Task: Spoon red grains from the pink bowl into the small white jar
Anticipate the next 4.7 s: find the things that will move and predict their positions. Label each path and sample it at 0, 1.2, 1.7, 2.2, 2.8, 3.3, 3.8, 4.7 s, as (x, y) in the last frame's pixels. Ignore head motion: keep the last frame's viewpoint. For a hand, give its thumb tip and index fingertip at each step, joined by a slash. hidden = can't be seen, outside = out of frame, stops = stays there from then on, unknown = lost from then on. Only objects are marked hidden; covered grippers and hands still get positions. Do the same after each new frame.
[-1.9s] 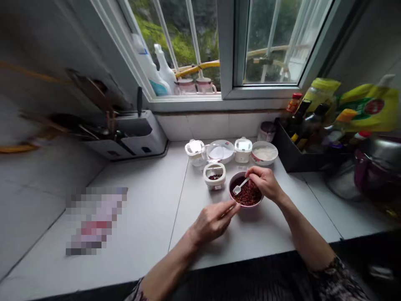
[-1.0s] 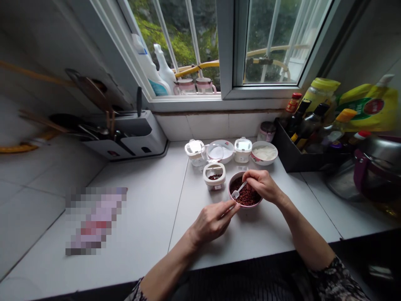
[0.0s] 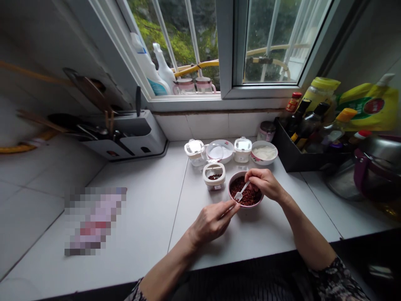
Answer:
small white plastic spoon: (242, 191) (221, 174) (244, 179) (242, 179) (239, 173) (221, 174) (242, 187) (239, 184)
right hand: (251, 179)/(246, 183) (235, 174)/(227, 174) (251, 172)/(246, 175) (251, 171)/(247, 174) (249, 166)/(247, 167) (236, 178)/(225, 178) (249, 176)/(244, 180) (248, 175)/(243, 179)

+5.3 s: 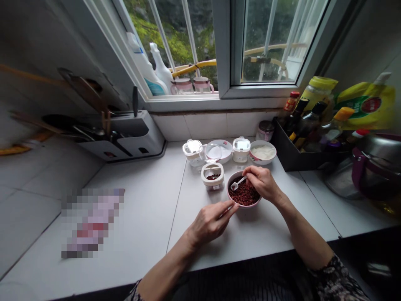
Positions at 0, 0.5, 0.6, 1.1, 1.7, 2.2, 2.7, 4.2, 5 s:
small white plastic spoon: (238, 182) (239, 182) (239, 183) (240, 179) (226, 167) (243, 175) (242, 181) (239, 186) (241, 179)
right hand: (248, 173)/(242, 178) (248, 174)/(243, 178) (248, 174)/(243, 179) (250, 170)/(247, 173) (239, 165)/(235, 165) (254, 166)/(248, 167) (249, 172)/(244, 176) (248, 175)/(243, 180) (250, 170)/(248, 172)

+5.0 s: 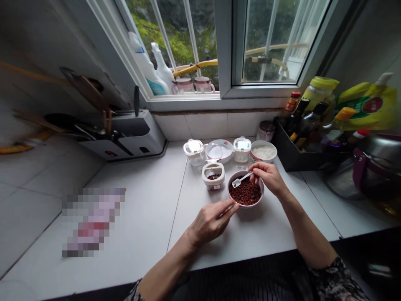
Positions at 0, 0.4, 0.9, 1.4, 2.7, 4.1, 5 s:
small white plastic spoon: (241, 179) (237, 168) (232, 171) (238, 184) (220, 173) (245, 183) (244, 183)
right hand: (251, 170)/(248, 172) (249, 164)/(246, 164) (248, 173)/(239, 172) (247, 175)/(241, 180) (236, 179)/(225, 177) (254, 171)/(249, 178) (253, 171)/(248, 175)

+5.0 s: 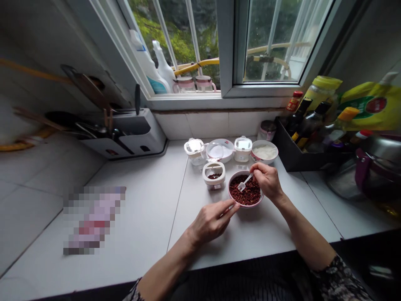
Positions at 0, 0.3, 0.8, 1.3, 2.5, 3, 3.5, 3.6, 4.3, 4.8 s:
small white plastic spoon: (244, 183) (245, 181) (246, 181) (245, 177) (239, 182) (241, 180) (241, 180) (241, 178) (222, 170) (242, 182)
right hand: (254, 171)/(249, 175) (257, 170)/(251, 173) (257, 169)/(251, 172) (258, 167)/(253, 168) (251, 172)/(244, 176) (253, 171)/(248, 173) (253, 171)/(248, 173) (253, 170)/(249, 171) (240, 175)/(229, 175) (251, 173)/(246, 177)

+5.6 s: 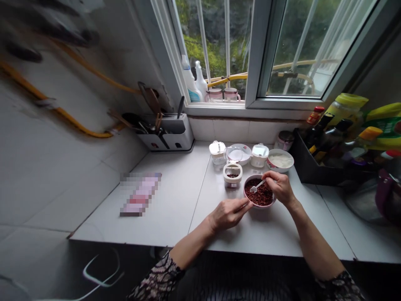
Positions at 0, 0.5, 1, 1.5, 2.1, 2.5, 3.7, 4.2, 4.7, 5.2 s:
small white plastic spoon: (258, 186) (257, 187) (258, 186) (257, 186) (255, 176) (241, 172) (258, 182) (256, 179) (239, 173) (258, 183)
right hand: (267, 179)/(261, 181) (266, 179)/(262, 181) (269, 177)/(263, 181) (268, 178)/(263, 181) (266, 170)/(262, 171) (256, 175)/(247, 175) (269, 175)/(265, 177) (268, 172)/(265, 174) (253, 181)/(243, 179) (266, 176)/(260, 179)

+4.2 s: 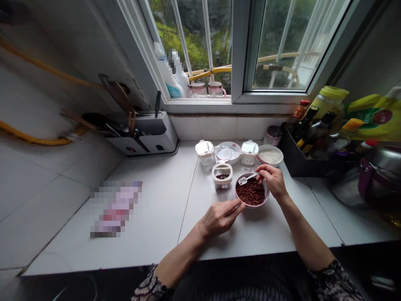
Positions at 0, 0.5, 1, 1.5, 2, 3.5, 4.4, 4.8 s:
small white plastic spoon: (247, 178) (229, 174) (249, 181) (247, 181) (247, 181) (241, 171) (247, 183) (248, 182)
right hand: (259, 170)/(256, 172) (244, 180)/(234, 179) (258, 174)/(252, 177) (259, 174)/(253, 176) (259, 173)/(254, 175) (257, 171)/(251, 169) (255, 175)/(250, 179) (259, 174)/(253, 176)

